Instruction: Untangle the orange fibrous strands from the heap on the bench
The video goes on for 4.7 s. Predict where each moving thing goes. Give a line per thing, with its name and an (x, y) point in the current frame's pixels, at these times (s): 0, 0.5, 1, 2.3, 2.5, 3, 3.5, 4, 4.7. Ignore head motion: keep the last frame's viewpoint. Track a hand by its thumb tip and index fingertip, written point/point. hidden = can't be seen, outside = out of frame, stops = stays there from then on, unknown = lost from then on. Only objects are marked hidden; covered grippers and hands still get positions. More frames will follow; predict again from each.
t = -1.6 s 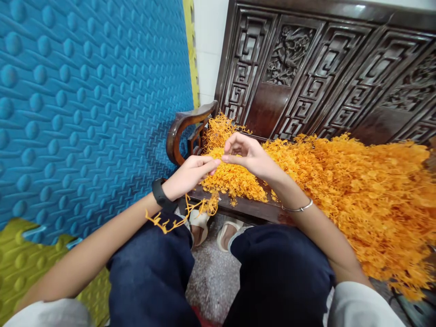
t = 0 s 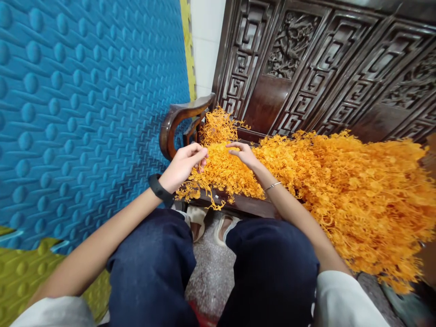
orange branching fibrous strand: (198, 187) (197, 184) (189, 166) (210, 153) (206, 162) (192, 155) (194, 150) (188, 144) (167, 138)
left hand: (211, 151)/(207, 159) (211, 151)/(205, 154) (196, 147)/(187, 142) (211, 177)/(207, 145) (209, 173)/(207, 140) (208, 163)/(201, 137) (202, 161)/(196, 159) (208, 160)/(204, 158) (187, 152)/(182, 151)
right hand: (229, 151)/(226, 147) (216, 182)/(210, 169) (225, 182)/(215, 171) (246, 115)/(220, 124) (237, 123)/(219, 132) (212, 167)/(204, 150) (209, 152)/(207, 151) (216, 136)/(220, 148) (250, 141)/(251, 141)

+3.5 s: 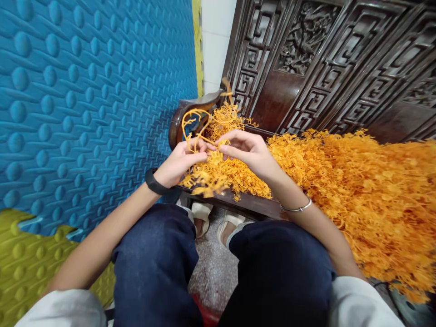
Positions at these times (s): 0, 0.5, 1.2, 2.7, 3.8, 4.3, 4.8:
orange branching fibrous strand: (204, 145) (198, 139) (176, 133) (172, 129) (156, 139) (175, 137) (183, 124)
left hand: (212, 157)/(206, 154) (217, 156)/(213, 154) (196, 147)/(191, 147) (213, 150)/(212, 151) (214, 157)/(208, 158) (213, 170)/(212, 173) (217, 157)/(215, 167)
right hand: (220, 148)/(217, 147) (227, 132)/(229, 144) (258, 138)/(259, 138) (214, 146)/(212, 142) (245, 140)/(247, 135) (222, 160)/(215, 144) (216, 146)/(220, 147)

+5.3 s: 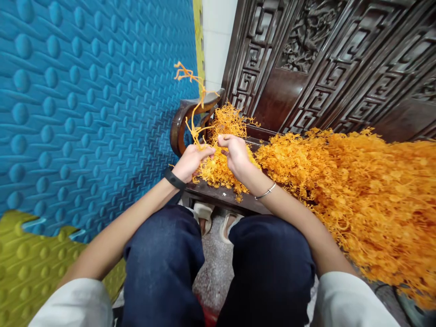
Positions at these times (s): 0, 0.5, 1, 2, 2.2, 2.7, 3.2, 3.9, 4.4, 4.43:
orange branching fibrous strand: (195, 123) (179, 118) (163, 130) (154, 134) (161, 131) (181, 168) (170, 161) (211, 179) (217, 169) (217, 169)
left hand: (217, 150)/(212, 158) (214, 143)/(210, 150) (213, 153)/(214, 158) (217, 144)/(210, 156) (222, 154)/(213, 160) (221, 161)/(214, 168) (218, 158)/(207, 165) (217, 161)/(208, 162) (216, 163)/(210, 157) (216, 163)/(210, 156)
right hand: (218, 140)/(220, 140) (226, 127)/(226, 128) (239, 144)/(242, 142) (210, 150)/(217, 152) (212, 155)/(218, 156) (215, 155)/(224, 157) (246, 135)/(249, 137) (242, 145)/(243, 135) (221, 156)/(219, 153) (220, 156)/(219, 153)

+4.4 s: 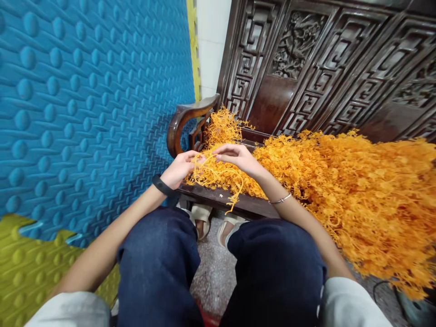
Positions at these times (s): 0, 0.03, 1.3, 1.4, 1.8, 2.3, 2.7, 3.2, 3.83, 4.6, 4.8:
orange branching fibrous strand: (213, 171) (213, 171) (216, 166) (214, 159) (204, 185) (172, 178) (186, 181) (152, 161) (150, 159) (199, 155) (216, 144)
left hand: (212, 165)/(205, 159) (211, 165)/(206, 159) (211, 164)/(204, 160) (212, 163)/(206, 161) (216, 169)/(212, 173) (212, 161)/(204, 170) (207, 155)/(209, 162) (194, 143)/(208, 156) (194, 151)/(200, 142) (214, 149)/(209, 162) (220, 146)/(211, 160)
right hand: (216, 158)/(214, 156) (215, 158)/(214, 156) (218, 151)/(221, 149) (216, 154)/(217, 151) (211, 160)/(216, 159) (241, 142)/(247, 144) (240, 151)/(242, 149) (224, 154)/(225, 139) (192, 177)/(191, 169) (210, 143)/(215, 147) (219, 139)/(221, 144)

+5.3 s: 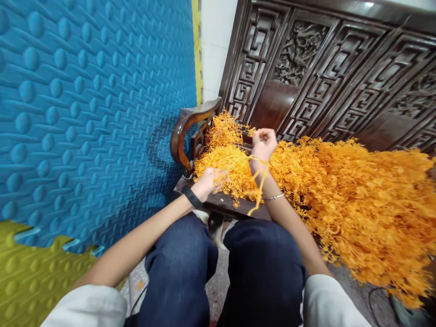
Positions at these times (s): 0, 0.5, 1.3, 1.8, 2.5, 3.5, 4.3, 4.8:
orange branching fibrous strand: (245, 173) (197, 146) (182, 141) (189, 138) (219, 176) (204, 151) (197, 152) (210, 165)
left hand: (235, 169)/(224, 180) (215, 161)/(226, 171) (207, 152)/(218, 162) (214, 156)/(211, 173) (219, 170)/(210, 176) (205, 156)/(205, 171) (200, 162)/(199, 163) (209, 163)/(207, 170)
right hand: (250, 134)/(249, 135) (237, 152)/(237, 148) (200, 186)/(211, 181) (209, 170)/(216, 169) (215, 162)/(221, 163) (240, 148)/(244, 149) (207, 173)/(205, 158) (214, 161)/(218, 160)

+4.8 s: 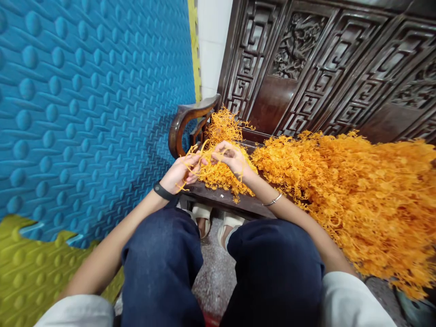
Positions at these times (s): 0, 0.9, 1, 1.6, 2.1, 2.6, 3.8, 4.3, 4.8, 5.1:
orange branching fibrous strand: (208, 159) (227, 156) (225, 151) (200, 163) (195, 173) (194, 151) hidden hidden (233, 101) hidden
left hand: (206, 156)/(205, 164) (217, 153)/(210, 162) (215, 150)/(209, 160) (201, 160)/(195, 161) (201, 159)/(200, 156) (235, 165)/(250, 167) unknown
right hand: (211, 154)/(216, 154) (222, 142)/(228, 144) (219, 138)/(224, 140) (242, 145)/(240, 144) (238, 153)/(237, 141) (284, 173)/(271, 166) (307, 223)/(294, 222) (302, 212)/(291, 216) (296, 209)/(285, 211) (294, 206)/(283, 209)

